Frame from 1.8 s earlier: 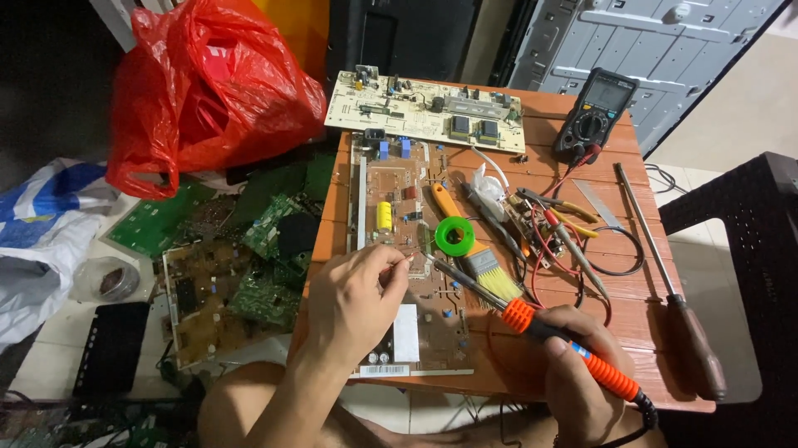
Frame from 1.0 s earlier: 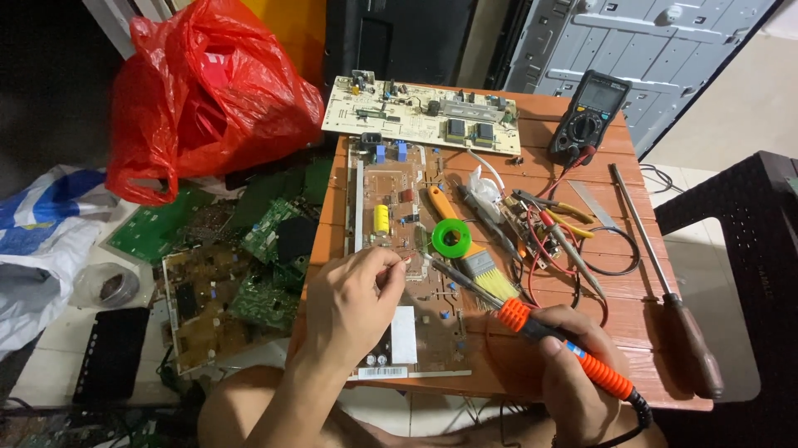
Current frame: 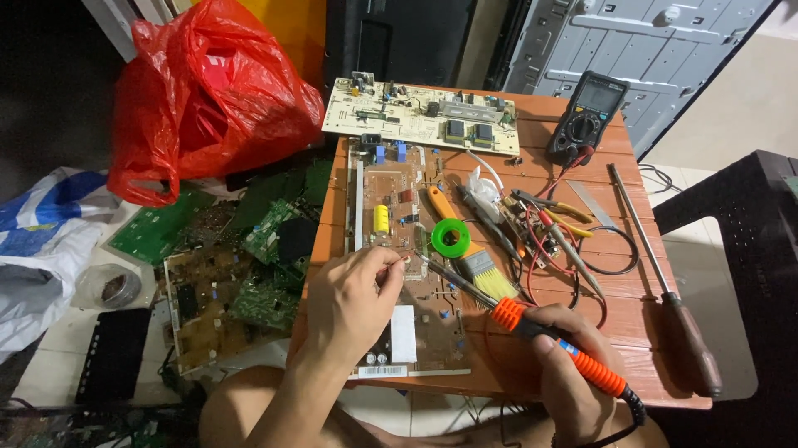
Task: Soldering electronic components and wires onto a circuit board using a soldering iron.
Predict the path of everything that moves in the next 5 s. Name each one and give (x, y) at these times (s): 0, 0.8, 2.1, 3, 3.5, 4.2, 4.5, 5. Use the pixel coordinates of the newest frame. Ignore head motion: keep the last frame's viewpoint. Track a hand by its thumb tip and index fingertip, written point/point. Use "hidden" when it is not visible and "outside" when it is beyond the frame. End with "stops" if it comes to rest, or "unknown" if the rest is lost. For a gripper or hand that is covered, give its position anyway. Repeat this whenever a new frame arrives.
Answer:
orange and black soldering iron: (532, 330) (533, 329) (532, 329) (539, 328) (550, 321) (540, 325) (532, 326) (528, 325)
right hand: (544, 348)/(533, 319) (545, 354)/(534, 321) (544, 351)/(534, 319) (551, 351)/(542, 319) (563, 338)/(548, 311) (553, 343)/(543, 315) (544, 344)/(536, 314) (540, 343)/(531, 314)

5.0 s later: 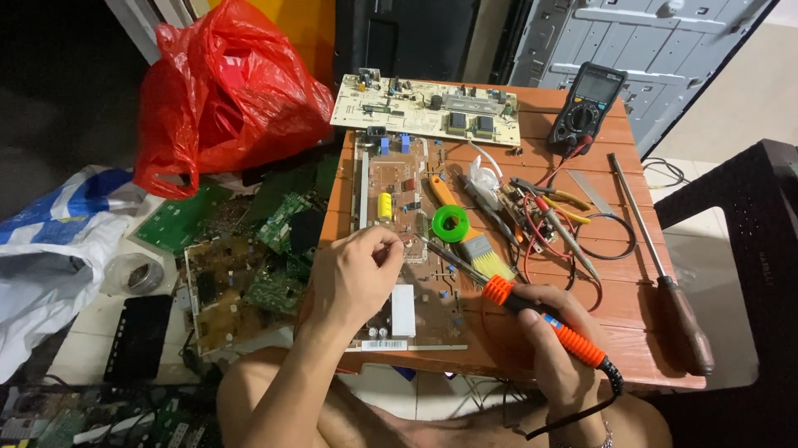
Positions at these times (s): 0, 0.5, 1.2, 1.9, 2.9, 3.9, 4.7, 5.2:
orange and black soldering iron: (517, 304) (519, 303) (518, 303) (517, 304) (515, 302) (535, 298) (520, 96) (496, 114)
short thin red wire: (405, 243) (406, 241) (406, 241) (407, 241) (408, 240) (399, 239) (379, 101) (378, 110)
left hand: (395, 243)/(396, 249) (397, 242)/(399, 248) (397, 244)/(399, 248) (397, 244)/(399, 247) (398, 242)/(400, 243) (389, 242)/(392, 237) (370, 107)/(373, 111) (368, 111)/(372, 115)
right hand: (528, 321)/(520, 294) (529, 320)/(522, 292) (527, 319)/(520, 292) (527, 319)/(520, 293) (522, 318)/(515, 292) (547, 313)/(539, 289) (524, 90)/(517, 85) (497, 112)/(496, 99)

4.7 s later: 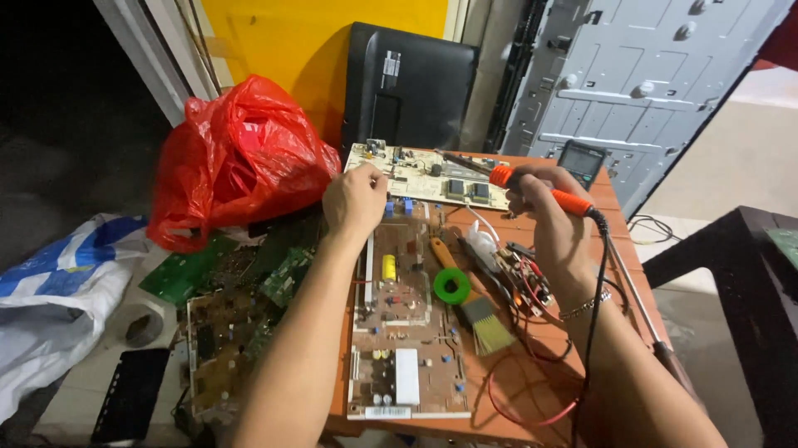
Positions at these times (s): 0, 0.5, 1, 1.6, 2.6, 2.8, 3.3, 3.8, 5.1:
orange and black soldering iron: (519, 183) (497, 196) (487, 196) (492, 182) (485, 197) stops
short thin red wire: (388, 175) (386, 183) (398, 184) (401, 189) stops
left hand: (379, 181)/(382, 184) (377, 184)/(381, 187) (387, 186)/(393, 186) (392, 190)/(393, 194) stops
right hand: (523, 180)/(516, 172) (498, 195)/(497, 182) (489, 192)/(486, 181) (497, 183)/(495, 169) (487, 197)/(481, 184) stops

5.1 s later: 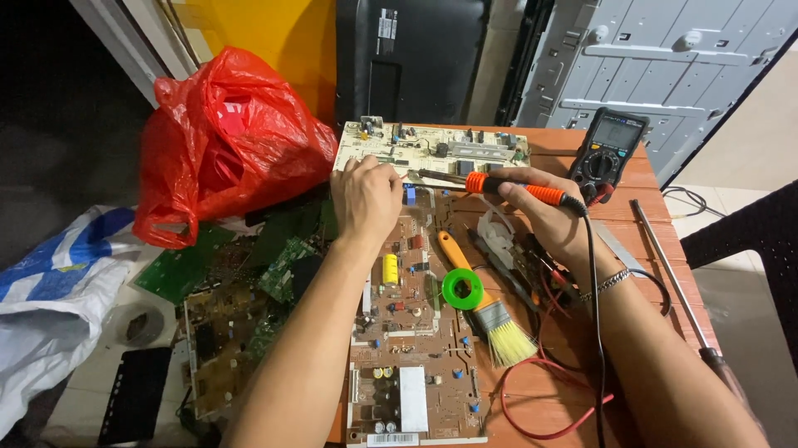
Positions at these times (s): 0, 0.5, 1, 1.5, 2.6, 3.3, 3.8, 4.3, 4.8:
orange and black soldering iron: (496, 185) (497, 185) (497, 185) (500, 183) (512, 184) (450, 235) (462, 220) (536, 169) (533, 183)
green spool of solder wire: (461, 289) (461, 289) (461, 289) (461, 289) (461, 289) (454, 279) (458, 255) (486, 193) (468, 203)
left hand: (391, 179)/(394, 183) (392, 178)/(394, 183) (393, 177)/(394, 180) (391, 177)/(395, 181) (393, 178)/(396, 183) (395, 178)/(397, 189) (399, 179)/(397, 179) (476, 203)/(483, 164) (461, 193)/(465, 191)
right hand: (498, 186)/(494, 170) (498, 185)/(495, 167) (500, 183)/(497, 167) (505, 180)/(500, 163) (491, 202)/(481, 177) (448, 295)/(440, 241) (458, 275)/(444, 225) (502, 204)/(527, 166) (510, 193)/(513, 187)

